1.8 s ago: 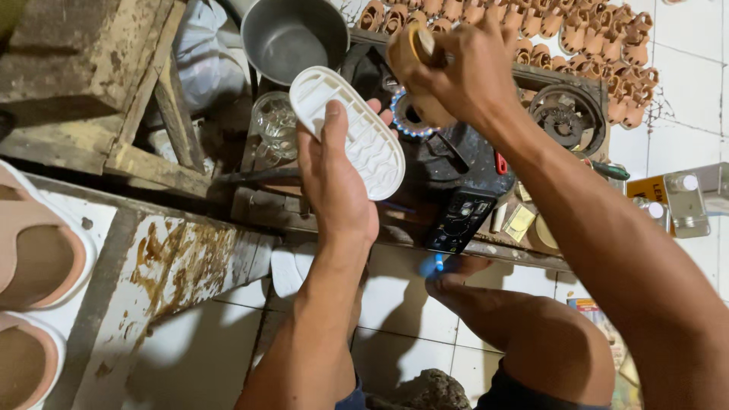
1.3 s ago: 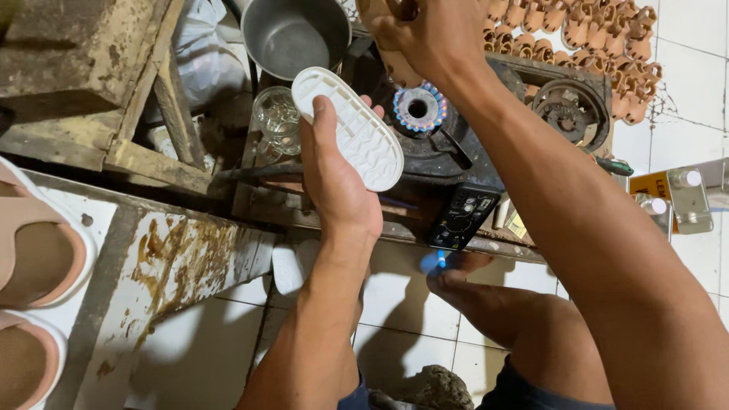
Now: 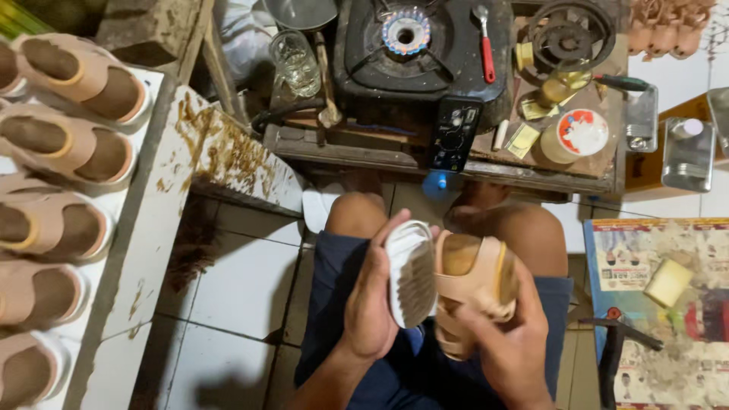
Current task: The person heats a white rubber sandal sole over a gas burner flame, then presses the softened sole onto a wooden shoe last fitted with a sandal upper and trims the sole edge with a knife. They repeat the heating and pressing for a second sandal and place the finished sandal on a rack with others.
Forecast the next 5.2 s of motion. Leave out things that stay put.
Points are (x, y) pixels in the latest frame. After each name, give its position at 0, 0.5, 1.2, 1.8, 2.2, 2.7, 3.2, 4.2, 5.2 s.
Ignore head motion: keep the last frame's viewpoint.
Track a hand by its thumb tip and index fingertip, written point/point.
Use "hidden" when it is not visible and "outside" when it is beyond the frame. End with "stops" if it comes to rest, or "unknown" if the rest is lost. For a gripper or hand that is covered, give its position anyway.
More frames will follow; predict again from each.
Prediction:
white rubber sandal sole: (411, 273) (407, 267) (405, 257) (402, 260) (411, 290) (416, 279) (389, 4) (371, 163) (379, 184)
tan sandal upper on wooden last: (472, 290) (443, 305) (438, 287) (436, 291) (477, 285) (483, 262) (474, 258) (435, 22) (511, 216)
left hand: (374, 247)/(407, 211) (386, 280)/(410, 238) (387, 262)/(409, 231) (385, 267)/(406, 235) (402, 266)/(410, 242) (411, 272)/(427, 257) (395, 23)/outside (361, 146)/(376, 134) (354, 170)/(369, 139)
right hand: (466, 305)/(492, 245) (419, 336)/(472, 273) (420, 316)/(460, 258) (419, 319)/(457, 262) (483, 287)/(475, 247) (506, 257)/(470, 226) (497, 253)/(461, 223) (438, 15)/(445, 9) (559, 180)/(491, 170)

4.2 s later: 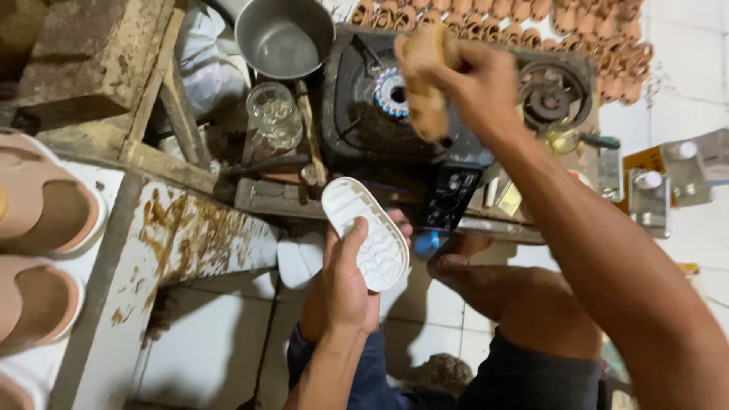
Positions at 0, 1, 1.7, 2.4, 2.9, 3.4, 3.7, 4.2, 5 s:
white rubber sandal sole: (367, 233) (380, 263) (417, 386) (414, 360) (412, 356) (415, 361) (413, 356) (408, 350) (405, 351)
tan sandal upper on wooden last: (427, 80) (518, 291) (465, 397) (452, 390) (448, 386) (450, 390) (450, 387) (447, 381) (442, 380)
left hand: (358, 218)/(370, 198) (355, 253)/(366, 209) (383, 380)/(412, 317) (400, 373)/(418, 324) (395, 370)/(412, 322) (398, 377)/(417, 327) (397, 373)/(417, 325) (393, 362)/(411, 320) (391, 362)/(407, 320)
right hand: (431, 74)/(436, 66) (565, 256)/(493, 241) outside/(492, 355) outside/(473, 351) outside/(467, 348) outside/(472, 356) outside/(471, 352) outside/(461, 343) outside/(455, 341)

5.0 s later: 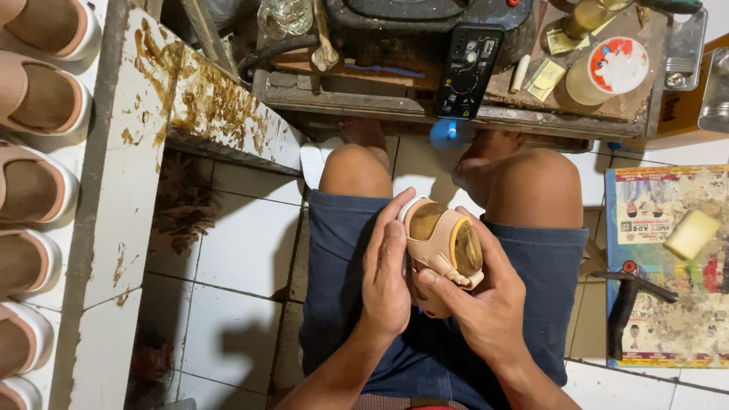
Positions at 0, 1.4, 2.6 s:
white rubber sandal sole: (407, 219) (403, 236) (402, 241)

